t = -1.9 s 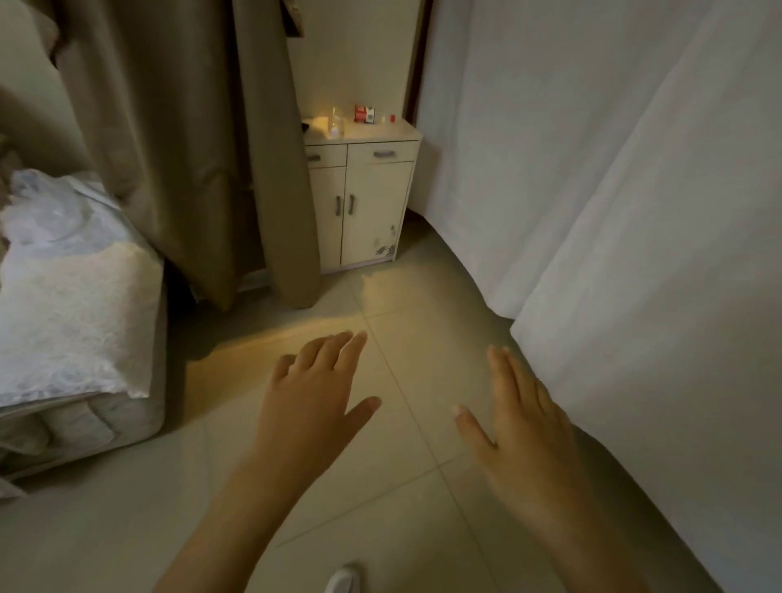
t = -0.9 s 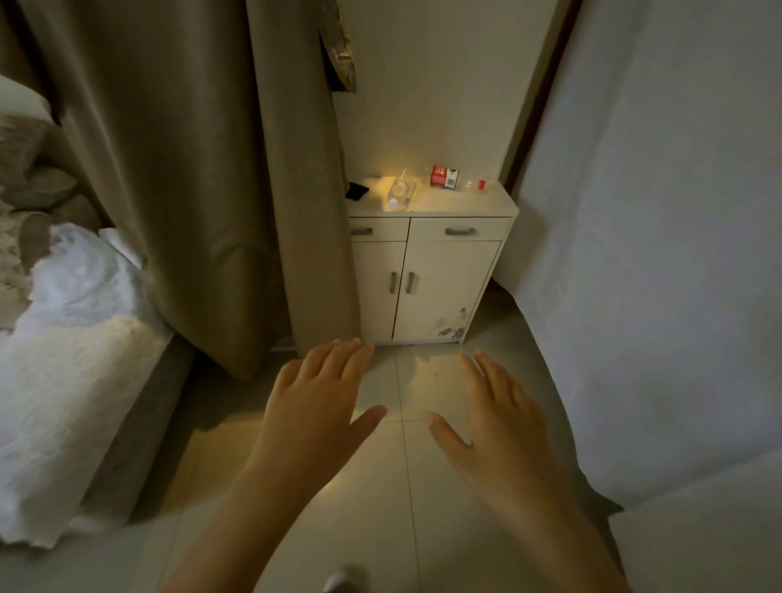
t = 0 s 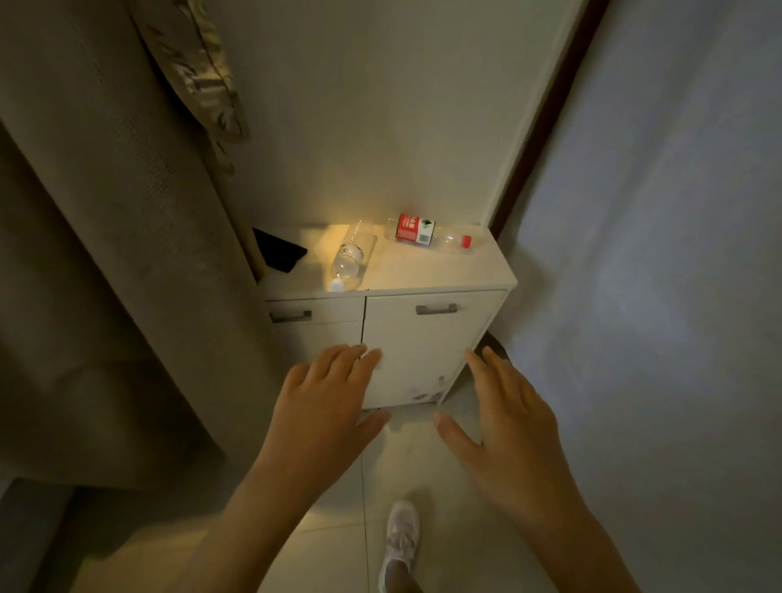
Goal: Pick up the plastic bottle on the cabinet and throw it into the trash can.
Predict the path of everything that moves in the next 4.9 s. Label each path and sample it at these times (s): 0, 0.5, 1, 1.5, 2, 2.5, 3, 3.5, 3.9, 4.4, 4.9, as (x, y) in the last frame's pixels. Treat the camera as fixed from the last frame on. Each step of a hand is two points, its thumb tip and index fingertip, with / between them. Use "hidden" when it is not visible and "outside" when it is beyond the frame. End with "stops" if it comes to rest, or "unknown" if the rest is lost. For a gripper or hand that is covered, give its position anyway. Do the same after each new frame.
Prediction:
clear plastic bottle with white cap and green leaf label: (351, 257) (351, 257) (351, 257) (363, 252) (365, 249) (357, 224) (346, 237) (335, 262) (278, 361) outside hidden
clear plastic bottle with red cap and red label: (425, 232) (425, 232) (425, 232) (424, 231) (417, 244) (411, 203) (424, 196) (410, 208) (347, 299) outside hidden
left hand: (384, 423)/(370, 360) (398, 286)/(379, 251) (386, 231)/(371, 211) (377, 242)/(364, 213) (380, 236)/(357, 205) (377, 205)/(341, 184) (392, 230)/(351, 197) (365, 240)/(341, 215) (298, 328)/(277, 336) unknown
right hand: (434, 405)/(468, 339) (423, 253)/(437, 218) (411, 226)/(421, 205) (406, 234)/(414, 212) (398, 242)/(406, 222) (400, 187)/(403, 180) (427, 189)/(413, 181) (412, 183)/(390, 196) (354, 290)/(328, 273) outside unknown

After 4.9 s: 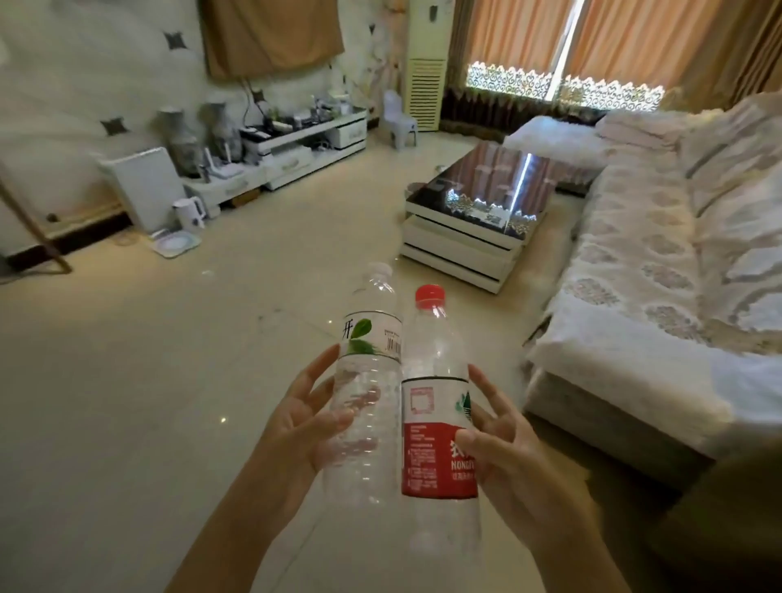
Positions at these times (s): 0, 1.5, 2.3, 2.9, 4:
clear plastic bottle with white cap and green leaf label: (367, 385) (237, 139) (278, 97) (286, 80) (329, 64)
clear plastic bottle with red cap and red label: (439, 422) (275, 132) (303, 96) (305, 77) (345, 63)
left hand: (364, 428)/(349, 350) (241, 143)/(229, 136) (281, 98)/(270, 94) (287, 80)/(283, 77) (330, 65)/(327, 63)
right hand: (458, 458)/(457, 368) (280, 138)/(295, 142) (306, 102)/(315, 100) (307, 81)/(318, 83) (346, 66)/(355, 67)

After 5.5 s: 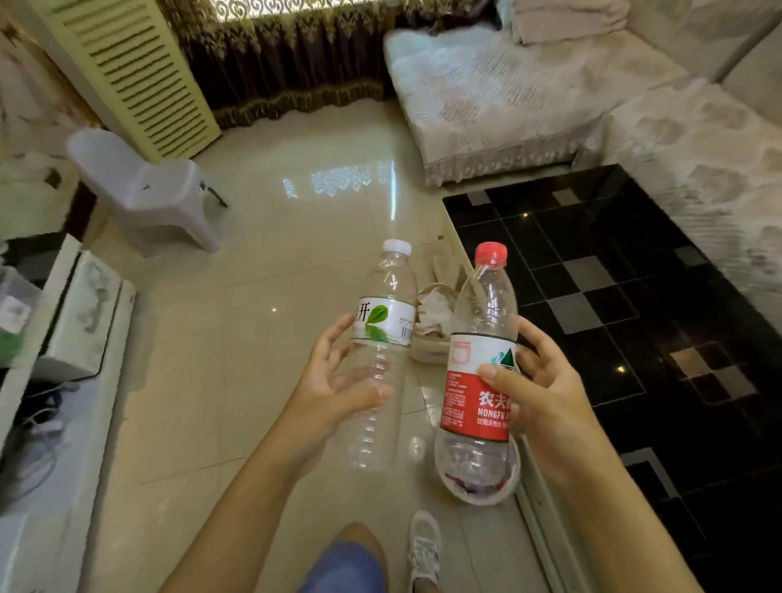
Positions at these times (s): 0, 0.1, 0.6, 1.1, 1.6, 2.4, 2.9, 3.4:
clear plastic bottle with white cap and green leaf label: (380, 355) (404, 329) (459, 292) (475, 388) (481, 421) (461, 434) (456, 426) hidden
clear plastic bottle with red cap and red label: (480, 370) (491, 358) (506, 343) (503, 423) (492, 448) (481, 446) (481, 437) (481, 437)
left hand: (389, 398)/(357, 313) (410, 368)/(387, 293) (448, 316)/(464, 272) (465, 403)/(479, 382) (471, 436)/(483, 412) (469, 437)/(473, 423) (462, 415)/(467, 404) (438, 365)/(451, 337)
right hand: (483, 375)/(506, 319) (491, 357)/(518, 309) (494, 329)/(537, 319) (492, 412)/(526, 416) (482, 436)/(518, 446) (465, 457)/(475, 456) (461, 426)/(467, 423) (450, 409)/(465, 407)

